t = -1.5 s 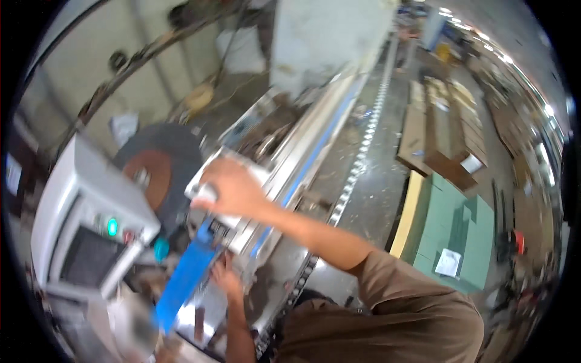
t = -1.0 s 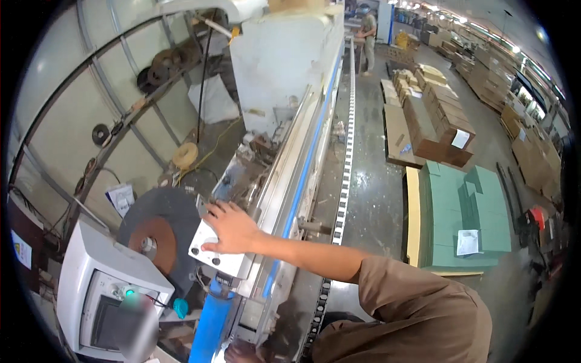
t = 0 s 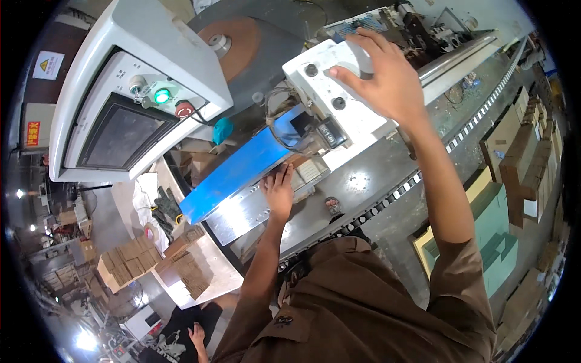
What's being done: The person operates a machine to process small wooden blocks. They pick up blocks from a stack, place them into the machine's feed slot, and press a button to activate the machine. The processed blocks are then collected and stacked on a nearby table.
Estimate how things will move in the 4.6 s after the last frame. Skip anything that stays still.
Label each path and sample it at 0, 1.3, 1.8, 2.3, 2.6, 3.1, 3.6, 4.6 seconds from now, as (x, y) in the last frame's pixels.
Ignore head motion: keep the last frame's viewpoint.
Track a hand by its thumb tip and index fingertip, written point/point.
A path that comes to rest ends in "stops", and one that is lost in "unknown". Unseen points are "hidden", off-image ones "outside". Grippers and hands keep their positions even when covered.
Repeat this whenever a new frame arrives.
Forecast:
left hand: (287, 178)/(289, 166) (268, 201)/(264, 194) (255, 228)/(252, 226) (266, 227)/(263, 225) (271, 226)/(269, 223) (267, 229)/(264, 226) (256, 245)/(255, 242) (183, 239)/(205, 235)
right hand: (333, 73)/(356, 37) (356, 53)/(364, 28) (354, 50)/(363, 27) (355, 50)/(362, 27) (356, 48)/(363, 27) (347, 50)/(358, 23) (364, 27)/(368, 10) (179, 234)/(194, 219)

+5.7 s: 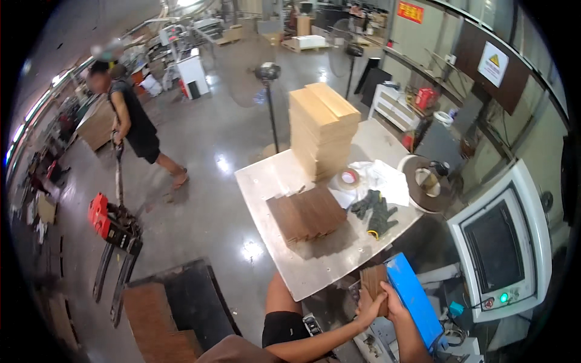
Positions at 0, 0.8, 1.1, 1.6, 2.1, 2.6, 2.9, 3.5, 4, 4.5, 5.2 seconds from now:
small stack of brown wooden strips: (375, 286) (389, 295) (382, 297) (375, 291) (372, 292) (385, 298) (390, 306) (390, 306) (390, 306) (385, 304) (381, 300)
left hand: (385, 291)/(368, 282) (392, 291)/(375, 288) (349, 272)/(349, 269) (362, 270)/(366, 274) (348, 276)/(348, 271) (376, 296)/(390, 289) (389, 341)/(403, 337) (388, 340)/(396, 343) (393, 346)/(400, 344) (374, 308)/(392, 296) (391, 340)/(403, 334)
right hand: (382, 283)/(373, 282) (414, 293)/(392, 294) (402, 316)/(394, 308) (391, 320)/(377, 312) (395, 313)/(382, 306) unknown

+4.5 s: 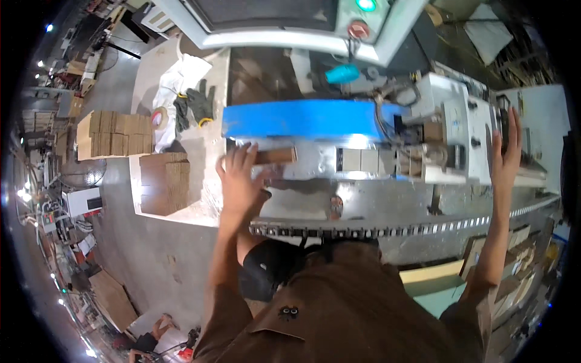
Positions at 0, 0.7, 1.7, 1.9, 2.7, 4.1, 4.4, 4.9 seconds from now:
brown wooden strip: hidden (354, 147) (374, 144) (377, 144) hidden hidden hidden hidden
brown wooden strip: hidden hidden hidden hidden hidden (365, 148) (379, 147) hidden
left hand: (264, 170)/(257, 147) (343, 157)/(345, 143) (365, 157)/(371, 148) (370, 153)/(374, 146) (271, 163)/(272, 142) (360, 158)/(367, 150) (373, 154)/(377, 144) (282, 159)/(268, 139)
right hand: (498, 130)/(508, 110) (386, 330)/(401, 327) (467, 129)/(489, 112) (473, 123)/(490, 105) (463, 132)/(483, 108) (460, 137)/(484, 112) (465, 135)/(484, 111) (466, 130)/(484, 108)

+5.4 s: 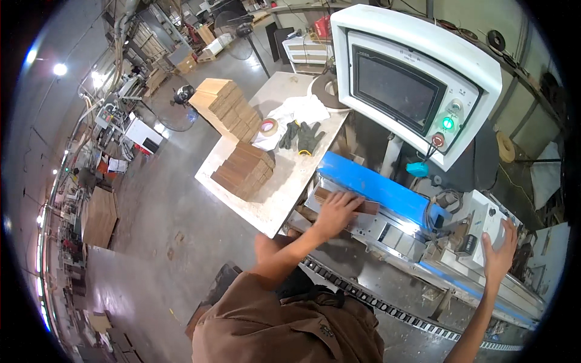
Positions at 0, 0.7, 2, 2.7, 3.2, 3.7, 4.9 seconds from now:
small stack of brown wooden strips: (320, 201) (320, 201) (320, 201) (340, 200) (342, 203) (342, 203) (337, 200)
brown wooden strip: (358, 204) (395, 229) (390, 217) hidden hidden hidden hidden
left hand: (355, 215)/(363, 198) (386, 234)/(398, 229) (387, 220)/(389, 212) (346, 213)/(356, 199) (392, 233)/(402, 228) (387, 235)/(404, 231) (329, 204)/(335, 192)
right hand: (486, 234)/(504, 221) (482, 236)/(503, 222) (472, 227)/(495, 217) (477, 232)/(501, 222) (476, 232)/(501, 221) (476, 234)/(502, 223) (487, 230)/(505, 217)

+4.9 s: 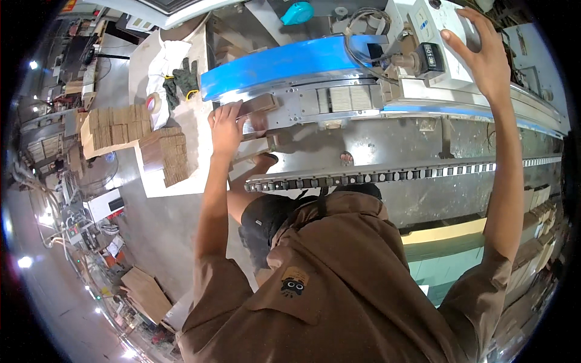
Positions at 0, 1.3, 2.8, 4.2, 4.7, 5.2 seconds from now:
left hand: (245, 118)/(240, 102) (323, 102)/(338, 91) (299, 106)/(299, 88) (341, 94)/(339, 87) (252, 118)/(247, 105) (327, 96)/(328, 84)
right hand: (446, 34)/(461, 11) (437, 44)/(462, 20) (438, 40)/(460, 18) stops

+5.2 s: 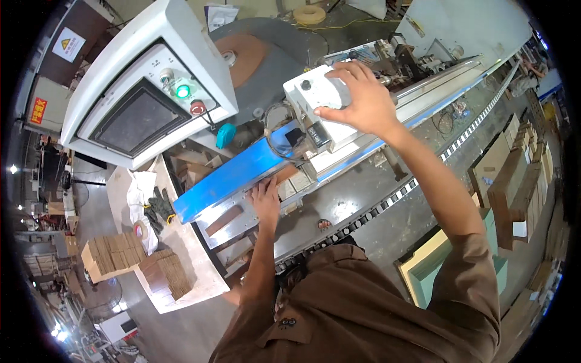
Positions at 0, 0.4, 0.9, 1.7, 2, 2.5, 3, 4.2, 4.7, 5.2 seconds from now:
small stack of brown wooden strips: (224, 221) (224, 221) (224, 221) (224, 221) (224, 221) (224, 221) (224, 221) hidden hidden (256, 199)
brown wooden strip: hidden hidden hidden hidden hidden (245, 208) (281, 176) hidden hidden hidden
left hand: (275, 187)/(273, 177) (271, 193)/(274, 178) (275, 193)/(278, 176) (265, 200)/(262, 192) (238, 221)/(231, 212) (248, 215)/(242, 201) (277, 189)/(279, 174) (277, 171)/(272, 164) (234, 214)/(226, 207) (266, 199)/(261, 188)
right hand: (320, 112)/(333, 75) (321, 114)/(334, 76) (319, 116)/(334, 76) (335, 109)/(341, 77) (331, 107)/(337, 75) (326, 110)/(336, 75) (319, 113)/(334, 77) (306, 118)/(323, 81) (307, 117)/(323, 81) (316, 115)/(331, 77)

